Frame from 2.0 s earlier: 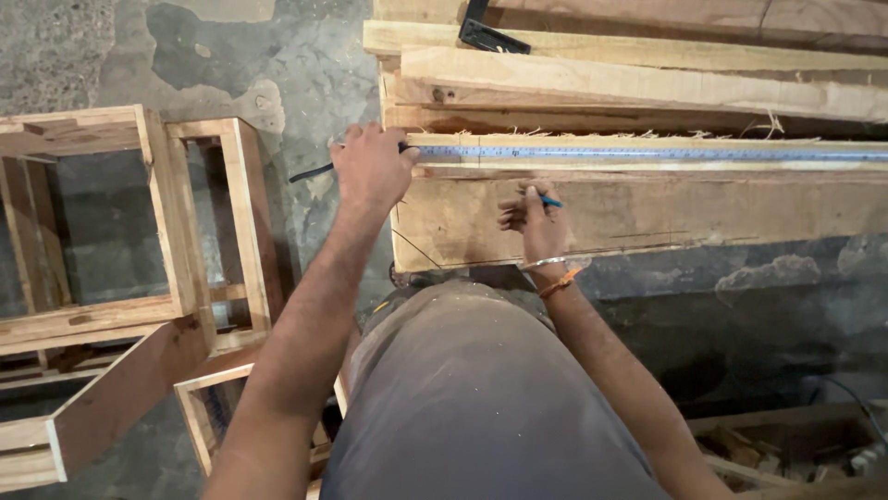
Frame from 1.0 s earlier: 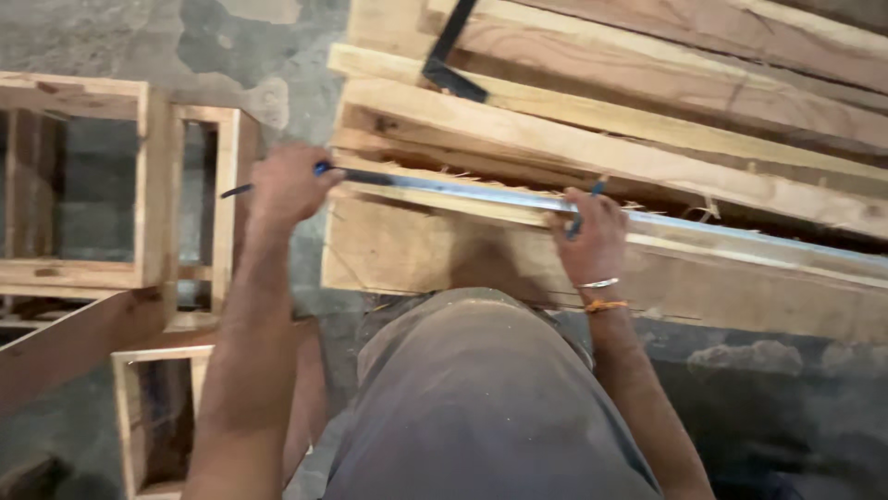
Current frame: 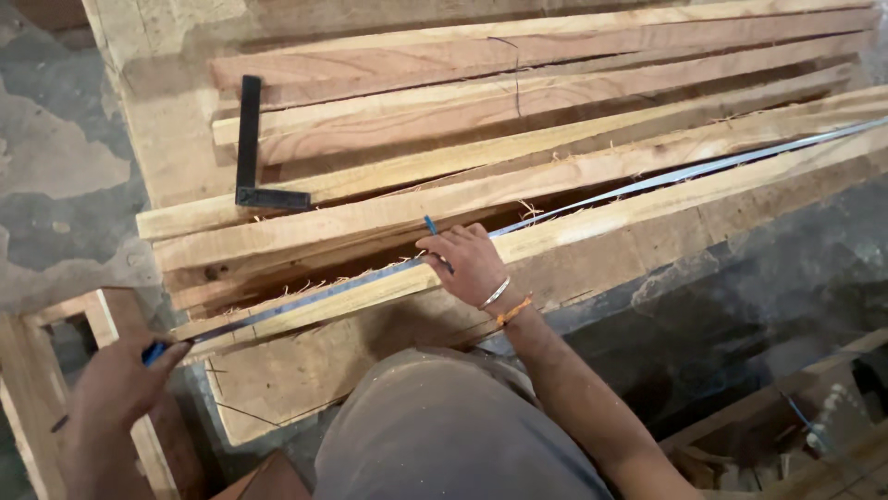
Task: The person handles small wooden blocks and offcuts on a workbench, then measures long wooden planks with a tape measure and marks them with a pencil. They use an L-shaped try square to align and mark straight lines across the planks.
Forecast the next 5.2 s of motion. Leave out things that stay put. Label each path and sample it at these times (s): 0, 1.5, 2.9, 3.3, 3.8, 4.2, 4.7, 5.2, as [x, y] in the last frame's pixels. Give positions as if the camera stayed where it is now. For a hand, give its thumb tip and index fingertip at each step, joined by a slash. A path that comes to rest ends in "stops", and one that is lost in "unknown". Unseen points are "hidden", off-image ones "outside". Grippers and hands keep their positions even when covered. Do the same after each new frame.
blue tape measure: [154, 353] [272, 345] hidden [622, 251] stops
blue pencil: [436, 236] [371, 302] [627, 224] [689, 170] [791, 129] [846, 130] [866, 68] [775, 82]
long pale yellow plank with splintered edge: [555, 233] [525, 243] [589, 229] [601, 228] [626, 219] stops
left hand: [187, 344]/[170, 339] [301, 336]/[287, 329] [591, 292]/[604, 278] [672, 256]/[681, 239] [793, 187]/[796, 170] [847, 182]/[846, 171] [862, 93]/[858, 88] [802, 87]/[798, 80]
right hand: [426, 260]/[422, 247] [379, 327]/[368, 317] [631, 249]/[624, 233] [691, 193]/[688, 179] [791, 148]/[788, 141] [844, 149]/[843, 140] [857, 84]/[856, 75] [777, 99]/[768, 93]

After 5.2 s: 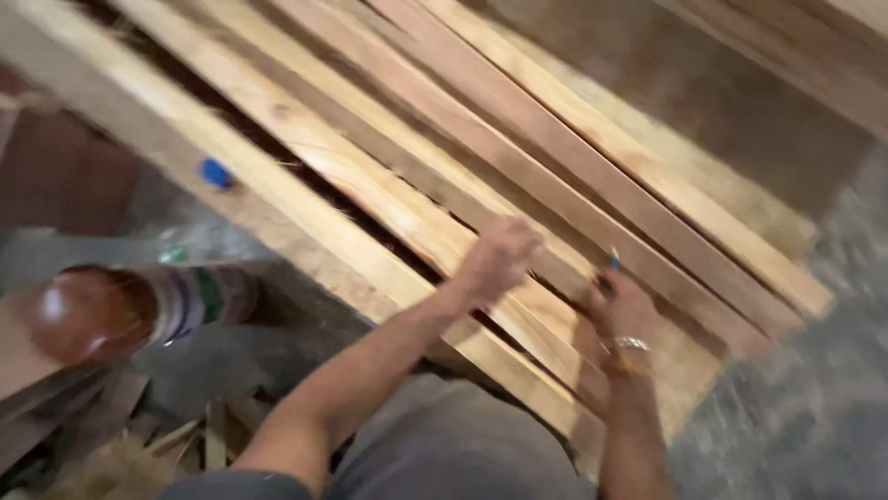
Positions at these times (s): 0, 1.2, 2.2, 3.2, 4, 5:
blue pencil: [610, 269] [654, 160] [799, 257] [685, 323] [543, 283] [301, 154]
long pale yellow plank with splintered edge: [250, 164] [250, 164] [250, 164] [250, 164] [250, 164] [162, 106]
long pinkish-brown plank: [472, 146] [456, 47] [573, 85] outside stops
left hand: [537, 253]/[543, 243] [483, 73]/[469, 86] [552, 198]/[544, 189] [545, 231]/[542, 218] [479, 271]/[473, 257] [254, 186]/[255, 177]
right hand: [589, 284]/[595, 273] [615, 196]/[642, 154] [760, 241]/[784, 241] [660, 318]/[665, 316] [527, 289]/[526, 277] [288, 187]/[290, 165]

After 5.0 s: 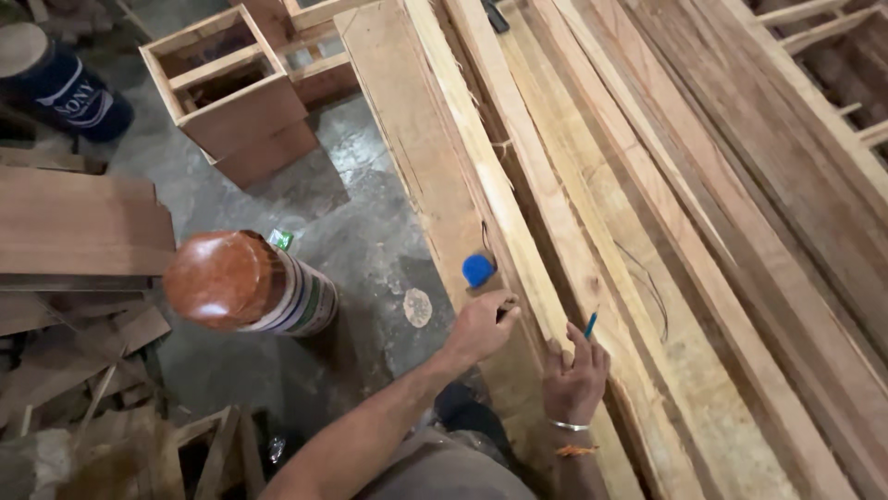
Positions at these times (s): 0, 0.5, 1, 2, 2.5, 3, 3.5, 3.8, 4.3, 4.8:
blue tape measure: [479, 269] [479, 269] [479, 269] [412, 240] [444, 278] [478, 298] [485, 318] [475, 302] [522, 299] [599, 432]
blue pencil: [590, 326] [575, 308] [580, 318] [520, 357] [517, 321] [530, 313] [529, 338] [603, 427] outside outside
long pale yellow plank with splintered edge: [511, 222] [499, 206] [514, 249] [464, 292] stops
left hand: [514, 312]/[512, 300] [497, 248]/[495, 243] [485, 253]/[481, 249] [426, 245]/[422, 244] [458, 264]/[469, 276] [490, 320]/[486, 315] [493, 345]/[498, 327] [477, 320]/[489, 306] [518, 311]/[522, 303] [587, 429]/[588, 418]
right hand: [554, 341]/[570, 326] [531, 326]/[564, 303] [531, 334]/[565, 314] [487, 372]/[511, 356] [479, 331]/[499, 316] [504, 319]/[509, 311] [509, 340]/[511, 334] [583, 419]/[580, 414] outside outside

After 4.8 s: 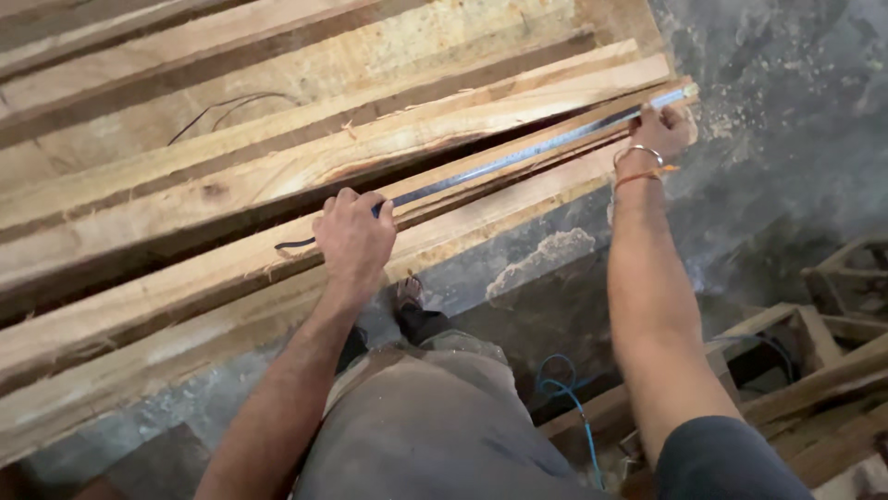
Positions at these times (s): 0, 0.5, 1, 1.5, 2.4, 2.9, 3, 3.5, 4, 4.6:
blue tape measure: [377, 210] [384, 198] [290, 234] [131, 316] outside outside outside outside outside outside
blue pencil: [650, 116] [672, 111] [484, 214] [270, 273] [31, 394] outside outside outside outside outside
left hand: [390, 205]/[380, 201] [399, 195]/[390, 192] [312, 222]/[304, 221] [176, 288]/[172, 289] outside outside outside outside outside outside
right hand: [649, 88]/[661, 97] [641, 101]/[653, 96] [463, 199]/[469, 193] [256, 274]/[250, 262] [7, 398]/[20, 393] outside outside outside outside outside

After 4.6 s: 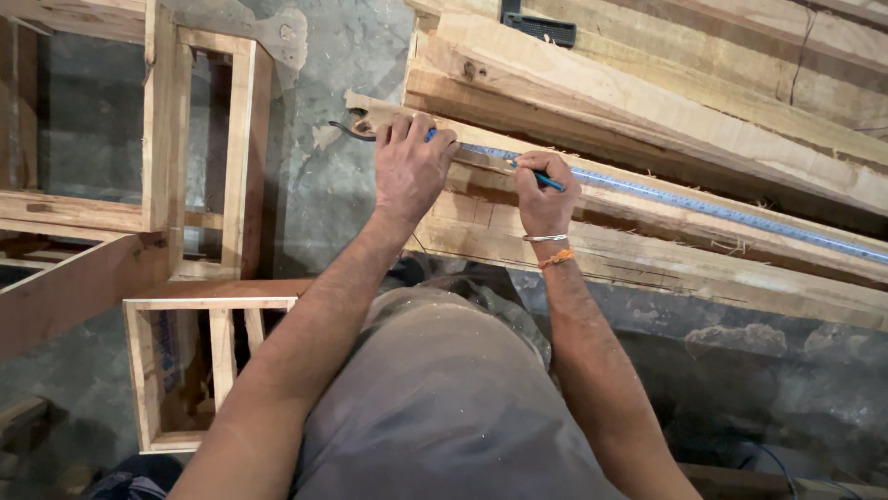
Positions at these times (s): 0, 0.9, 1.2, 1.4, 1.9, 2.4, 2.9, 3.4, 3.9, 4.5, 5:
blue tape measure: [430, 136] [431, 134] [431, 135] [430, 135] [429, 137] [431, 134] [457, 187] [540, 233] [543, 260] [510, 265] [484, 232]
blue pencil: [542, 178] [544, 176] [545, 177] [546, 174] [545, 175] [545, 172] [532, 245] [581, 265] hidden hidden [550, 259]
left hand: [456, 145]/[450, 141] [456, 147]/[451, 141] [455, 147]/[450, 140] [456, 147]/[451, 141] [455, 149]/[451, 142] [457, 147]/[450, 141] [469, 193]/[464, 186] [543, 242]/[541, 237] [549, 268]/[544, 262] [513, 270]/[510, 263] [503, 221]/[496, 213]
right hand: [524, 166]/[524, 166] [528, 167]/[525, 165] [529, 166]/[526, 165] [528, 165]/[525, 164] [527, 165]/[522, 166] [527, 162]/[523, 161] [523, 230]/[514, 223] [601, 247]/[581, 240] [625, 266]/[611, 261] [602, 278]/[595, 274] [539, 250]/[527, 244]

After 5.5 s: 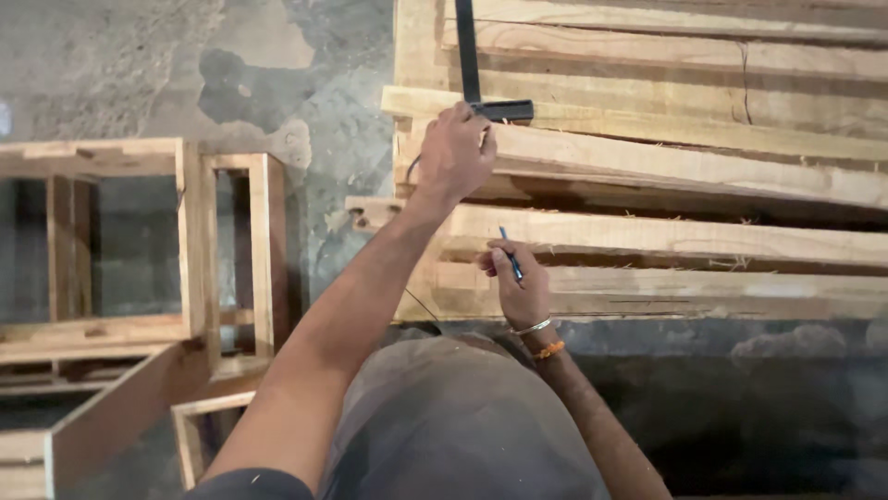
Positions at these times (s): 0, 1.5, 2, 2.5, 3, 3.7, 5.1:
blue pencil: [511, 256] [617, 234] [532, 276] [495, 277] [519, 291] [496, 261] [493, 254]
black L-shaped try square: [472, 90] [628, 78] [503, 215] [480, 223] [480, 232] stops
left hand: [490, 135]/[485, 134] [600, 65]/[584, 66] [451, 187]/[447, 188] [454, 210]/[466, 190] [460, 215]/[469, 199] stops
right hand: [499, 251]/[491, 245] [592, 212]/[614, 202] [508, 272]/[514, 258] [482, 263]/[486, 258] [514, 272]/[516, 264] [492, 263]/[500, 248] [493, 267]/[500, 248]

